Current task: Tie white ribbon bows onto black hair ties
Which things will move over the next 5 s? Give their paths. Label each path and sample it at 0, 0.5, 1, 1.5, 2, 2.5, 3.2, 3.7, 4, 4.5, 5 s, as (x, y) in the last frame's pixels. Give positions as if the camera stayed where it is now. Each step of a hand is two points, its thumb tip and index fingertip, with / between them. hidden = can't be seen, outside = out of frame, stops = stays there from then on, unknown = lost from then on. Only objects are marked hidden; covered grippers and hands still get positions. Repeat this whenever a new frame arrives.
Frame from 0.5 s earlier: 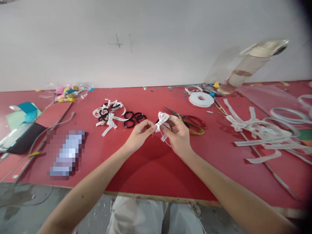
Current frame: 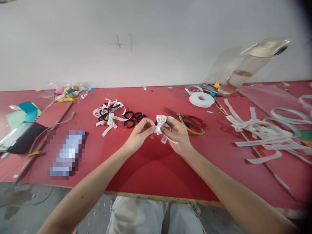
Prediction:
white ribbon bow on black hair tie: (160, 124) (157, 125) (154, 126) (153, 127) (149, 126) (149, 125) (148, 125) (149, 125) (150, 125) (149, 124) (155, 125)
left hand: (157, 125)/(153, 129) (153, 124)/(153, 123) (152, 123)/(151, 125) (149, 122)/(147, 125) (147, 120)/(145, 124) (146, 119)/(144, 122) (145, 118)/(143, 122) (146, 119)/(145, 123) (147, 120)/(145, 123) (147, 119)/(145, 121) (153, 125)/(151, 127)
right hand: (159, 127)/(159, 119) (157, 129)/(156, 122) (153, 132)/(153, 125) (154, 132)/(156, 125) (167, 125)/(164, 123) (150, 137)/(150, 132) (152, 135)/(149, 130) (158, 128)/(157, 128) (158, 127)/(159, 126) (153, 133)/(154, 124) (154, 129)/(155, 118)

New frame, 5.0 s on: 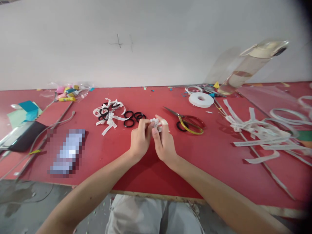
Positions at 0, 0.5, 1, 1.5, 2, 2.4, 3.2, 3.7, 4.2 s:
white ribbon bow on black hair tie: (155, 124) (158, 129) (158, 130) (157, 130) (157, 130) (156, 131) (157, 126) (148, 121) (156, 125)
left hand: (152, 125)/(150, 126) (156, 127)/(153, 131) (156, 127)/(153, 130) (155, 125)/(154, 128) (156, 126)/(153, 129) (156, 126)/(153, 129) (157, 125)/(153, 130) (150, 118)/(144, 123) (158, 125)/(153, 127)
right hand: (153, 129)/(154, 117) (164, 123)/(159, 128) (165, 122)/(160, 128) (161, 125)/(158, 128) (161, 123)/(157, 127) (161, 122)/(157, 129) (161, 124)/(157, 123) (158, 122)/(157, 123) (160, 121)/(157, 126)

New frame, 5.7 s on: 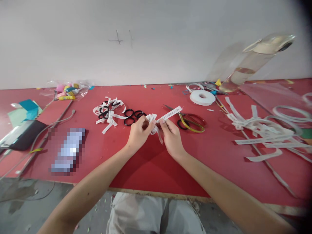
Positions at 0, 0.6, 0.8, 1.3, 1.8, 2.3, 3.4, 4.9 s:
white ribbon bow on black hair tie: (152, 123) (154, 122) (153, 121) (152, 120) (152, 119) (144, 130) (155, 123) (150, 119)
left hand: (155, 120)/(150, 126) (154, 125)/(154, 124) (152, 123)/(152, 123) (152, 121)/(151, 125) (152, 119)/(152, 126) (144, 114)/(148, 120) (156, 123)/(153, 125) (152, 117)/(149, 122)
right hand: (161, 119)/(157, 127) (157, 121)/(157, 127) (156, 122)/(157, 130) (156, 122)/(157, 131) (155, 123)/(158, 132) (150, 131)/(152, 140) (160, 119)/(159, 125) (153, 123)/(154, 129)

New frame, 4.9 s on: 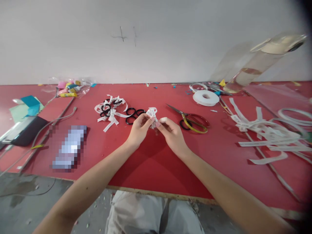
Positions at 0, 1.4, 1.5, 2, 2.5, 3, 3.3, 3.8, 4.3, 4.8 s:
white ribbon bow on black hair tie: (153, 118) (154, 117) (153, 117) (161, 123) (156, 125) (159, 118) (159, 121) (160, 118) (155, 115) (153, 111)
left hand: (155, 116)/(151, 121) (157, 118)/(154, 121) (156, 117)/(152, 120) (165, 124)/(161, 125) (154, 119)/(155, 124) (156, 114)/(157, 120) (157, 114)/(158, 119) (161, 121)/(161, 115) (156, 116)/(157, 109) (153, 114)/(153, 106)
right hand: (156, 122)/(156, 128) (160, 121)/(159, 116) (160, 122)/(158, 116) (166, 119)/(161, 115) (158, 121)/(157, 121) (161, 117)/(160, 117) (162, 117)/(160, 118) (166, 116)/(161, 117) (161, 117)/(159, 114) (155, 120)/(155, 121)

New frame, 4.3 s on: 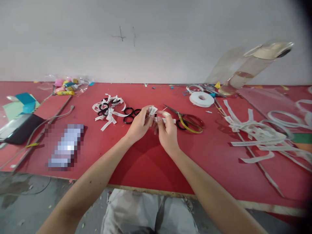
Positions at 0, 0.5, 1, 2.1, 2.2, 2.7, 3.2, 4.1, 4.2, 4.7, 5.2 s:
left hand: (153, 116)/(154, 108) (150, 113)/(151, 106) (150, 113)/(151, 107) (148, 116)/(152, 111) (148, 116)/(151, 110) (151, 119)/(151, 116) stops
right hand: (158, 117)/(156, 114) (152, 119)/(152, 121) (151, 121)/(152, 123) (155, 119)/(152, 118) (154, 119)/(151, 118) (156, 119)/(154, 119) (154, 118)/(150, 119) (156, 119)/(152, 122) stops

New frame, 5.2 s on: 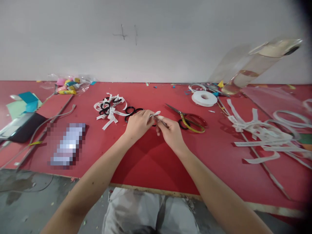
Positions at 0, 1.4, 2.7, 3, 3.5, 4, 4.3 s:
white ribbon bow on black hair tie: (156, 116) (163, 116) (164, 121) (158, 119) (160, 119) (158, 122) (157, 122)
left hand: (150, 117)/(152, 116) (157, 120)/(165, 113) (161, 119)/(159, 120) (156, 117)/(155, 119) (158, 116)/(156, 119) (154, 114)/(154, 119) (154, 113)/(154, 120)
right hand: (157, 120)/(153, 123) (165, 113)/(162, 115) (168, 115)/(164, 117) (159, 119)/(157, 117) (162, 118)/(159, 118) stops

